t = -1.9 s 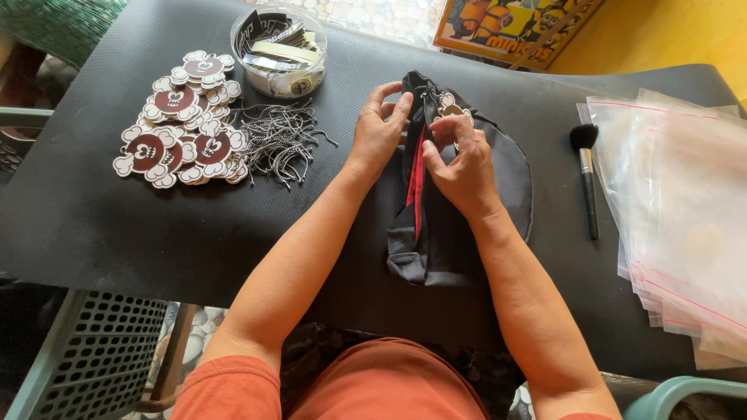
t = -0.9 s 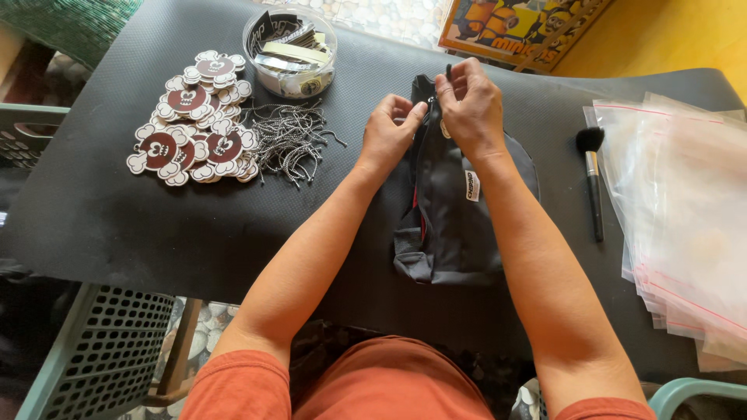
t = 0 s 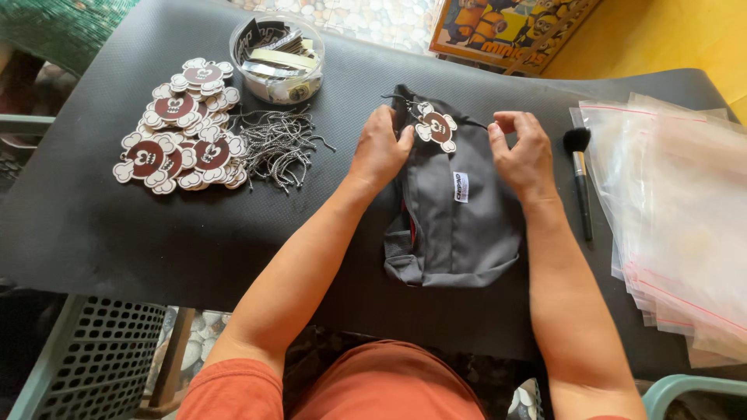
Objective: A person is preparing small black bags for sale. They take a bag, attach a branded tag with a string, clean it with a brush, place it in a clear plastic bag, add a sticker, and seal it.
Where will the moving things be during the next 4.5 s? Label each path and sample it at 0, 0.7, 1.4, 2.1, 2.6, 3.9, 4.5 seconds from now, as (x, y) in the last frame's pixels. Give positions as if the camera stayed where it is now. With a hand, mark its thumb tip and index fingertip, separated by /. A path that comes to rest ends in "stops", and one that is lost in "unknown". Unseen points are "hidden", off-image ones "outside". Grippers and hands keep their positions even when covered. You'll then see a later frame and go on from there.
black makeup brush: (581, 181) (581, 181) (582, 181) (496, 199) (507, 196) (551, 153) (555, 169)
left hand: (411, 128)/(397, 119) (424, 141)/(427, 111) (460, 170)/(426, 160) (440, 159)/(425, 166) (453, 226)/(431, 203) (413, 271)/(413, 267) (411, 277)/(403, 282)
right hand: (493, 126)/(496, 116) (472, 144)/(474, 129) (568, 190)/(592, 180) (518, 224)/(495, 196) (536, 224)/(517, 197) (569, 176)/(573, 175) (568, 189)/(577, 194)

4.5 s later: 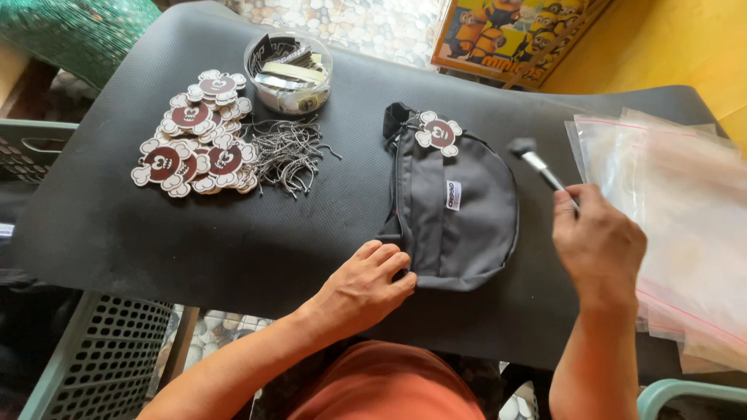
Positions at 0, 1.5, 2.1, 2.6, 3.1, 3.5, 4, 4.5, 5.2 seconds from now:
black fabric waist bag with tag: (449, 201) (448, 200) (443, 199) (440, 189) (440, 189) (443, 189) (447, 191) (423, 157) (410, 146)
black makeup brush: (549, 177) (562, 193) stops
left hand: (412, 279)/(405, 283) (433, 119)/(420, 116) (437, 121)/(423, 107) (420, 108)/(405, 98) (419, 108)/(398, 99) (418, 112)/(374, 89) (438, 129)/(397, 85) (406, 90)/(440, 105) (393, 77)/(427, 87)
right hand: (562, 196)/(570, 201) (487, 128)/(487, 127) (445, 145)/(480, 115) (485, 150)/(488, 138) (490, 143)/(492, 138) (492, 145)/(494, 139) (519, 117)/(477, 125) (455, 162)/(445, 134) (486, 122)/(486, 111)

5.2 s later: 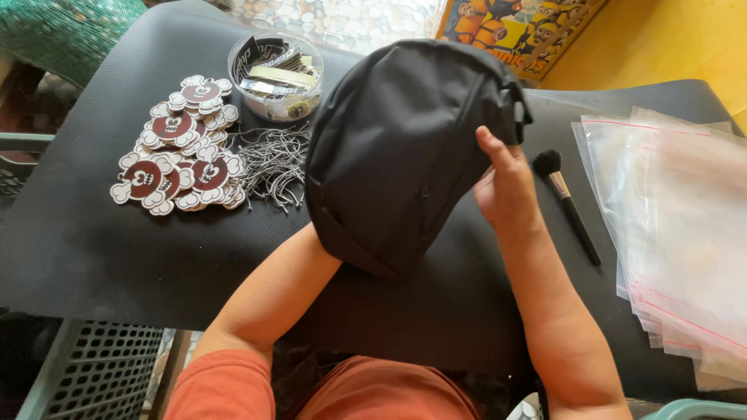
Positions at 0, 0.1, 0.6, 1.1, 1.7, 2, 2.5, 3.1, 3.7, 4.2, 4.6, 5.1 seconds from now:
black fabric waist bag with tag: (409, 157) (421, 153) (461, 186) (442, 209) (432, 212) stops
black makeup brush: (567, 204) (567, 204) (567, 204) (567, 204) (508, 169) (461, 172) (447, 179) (475, 162) (519, 166) (513, 185) (495, 170) (572, 180)
left hand: (389, 83)/(426, 93) (389, 76)/(426, 86) (332, 55)/(412, 82) (414, 194)/(407, 164) (420, 299)/(425, 278) (383, 224)/(369, 211) (364, 199)/(357, 201) (363, 203)/(359, 204) (368, 207)/(358, 205) (394, 246)/(382, 222) (423, 304)/(417, 280) (420, 301)/(420, 279)
right hand: (489, 130)/(489, 118) (495, 131)/(496, 113) (518, 143)/(512, 136) (539, 211)/(563, 193) (520, 188)/(513, 156) (462, 178)/(457, 164) (468, 175)/(461, 175) (474, 163)/(477, 161) (538, 169)/(525, 166) (547, 193)/(537, 195) (515, 177)/(507, 175) (586, 194)/(583, 181)

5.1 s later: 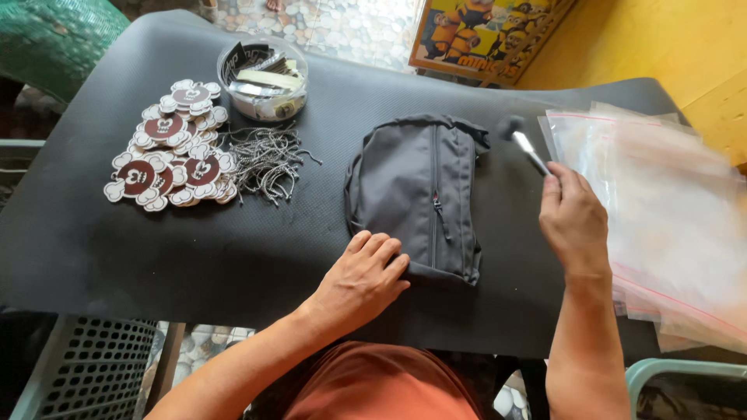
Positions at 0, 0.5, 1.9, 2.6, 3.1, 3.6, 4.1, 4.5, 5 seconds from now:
black fabric waist bag with tag: (413, 196) (415, 195) (451, 195) (438, 207) (441, 206) (441, 228) (437, 236) (437, 240) (439, 251)
black makeup brush: (539, 163) (546, 186) stops
clear plastic zip bag: hidden hidden hidden hidden (672, 230) (676, 220) (671, 216) (664, 217) (625, 164)
left hand: (407, 282)/(406, 260) (419, 286)/(424, 256) (432, 294)/(424, 272) (400, 297)/(402, 271) (419, 290)/(434, 285) (417, 318)/(430, 314) (413, 327)/(423, 321) (410, 332)/(423, 325) (420, 272)/(421, 260)
right hand: (551, 175)/(550, 165) (494, 184)/(501, 188) (434, 140)/(461, 135) (413, 179)/(419, 165) (535, 171)/(541, 162) (660, 248)/(659, 251) (657, 246)/(656, 248) (655, 238)/(658, 240) (633, 143)/(637, 143)

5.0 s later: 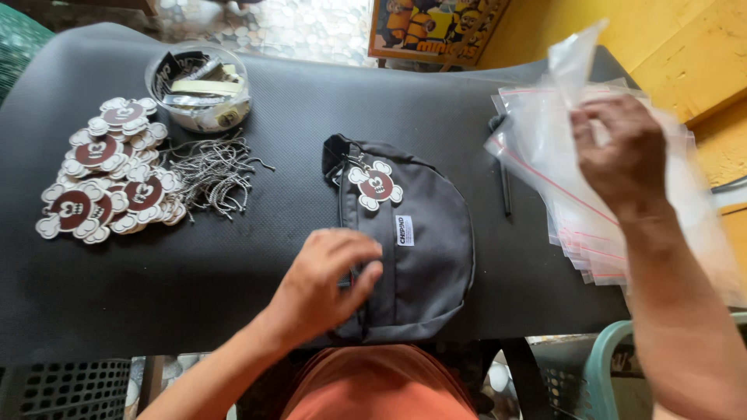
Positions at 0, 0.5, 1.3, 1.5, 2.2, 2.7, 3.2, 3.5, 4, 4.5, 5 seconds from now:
black fabric waist bag with tag: (404, 239) (404, 239) (404, 239) (404, 239) (404, 239) (404, 239) (404, 239) (404, 239) (404, 239) (398, 260) (404, 234)
clear plastic zip bag: (566, 134) (393, 106) (371, 114) (369, 114) (373, 109) (368, 111) (367, 113) (365, 112) (373, 112) (362, 107) (357, 104)
left hand: (378, 268)/(378, 256) (354, 121)/(356, 124) (370, 163)/(366, 155) (376, 165)/(366, 135) (362, 150)/(359, 153) (362, 152)/(357, 150) (360, 140)/(357, 141) (362, 145)/(363, 139) (338, 115)/(329, 119) (318, 98)/(310, 107) (334, 118)/(326, 120)
right hand: (576, 113)/(580, 112) (378, 120)/(377, 118) (431, 152)/(428, 143) (431, 153)/(428, 143) (432, 152)/(426, 144) (418, 153)/(422, 147) (426, 150)/(437, 129) (447, 146)/(456, 128) (416, 157)/(443, 139) (411, 190)/(410, 172) (430, 163)/(432, 153)

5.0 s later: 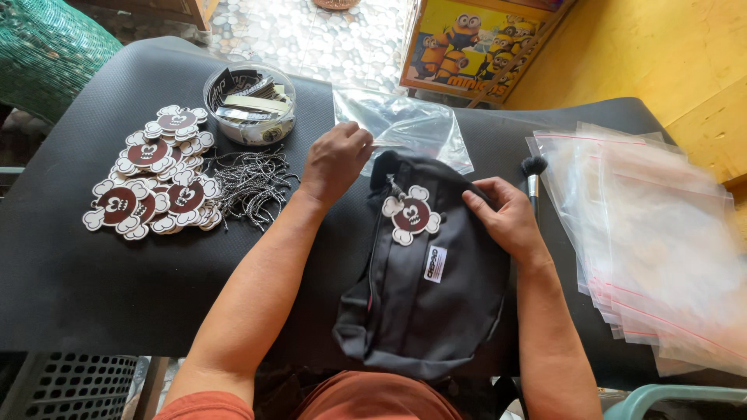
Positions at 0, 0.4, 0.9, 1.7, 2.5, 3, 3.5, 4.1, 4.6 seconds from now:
black fabric waist bag with tag: (430, 264) (422, 259) (417, 255) (417, 245) (418, 218) (412, 237) (417, 233) (427, 180) (422, 220)
clear plastic zip bag: (400, 132) (408, 132) (411, 137) (405, 136) (402, 136) (430, 154) (430, 158) (429, 151) (428, 179)
left hand: (372, 142)/(365, 144) (392, 161)/(385, 164) (397, 175)/(392, 172) (376, 179)/(386, 167) (383, 181)/(386, 174) (383, 196)/(388, 180) (377, 196)/(382, 189) (372, 190)/(366, 181) (349, 235)/(347, 238)
right hand: (462, 195)/(464, 186) (467, 196)/(468, 181) (463, 191)/(484, 152) (469, 188)/(473, 183) (457, 188)/(461, 166) (452, 217)/(473, 190) (406, 335)/(386, 290) (434, 248)/(434, 235) (397, 320)/(401, 292)

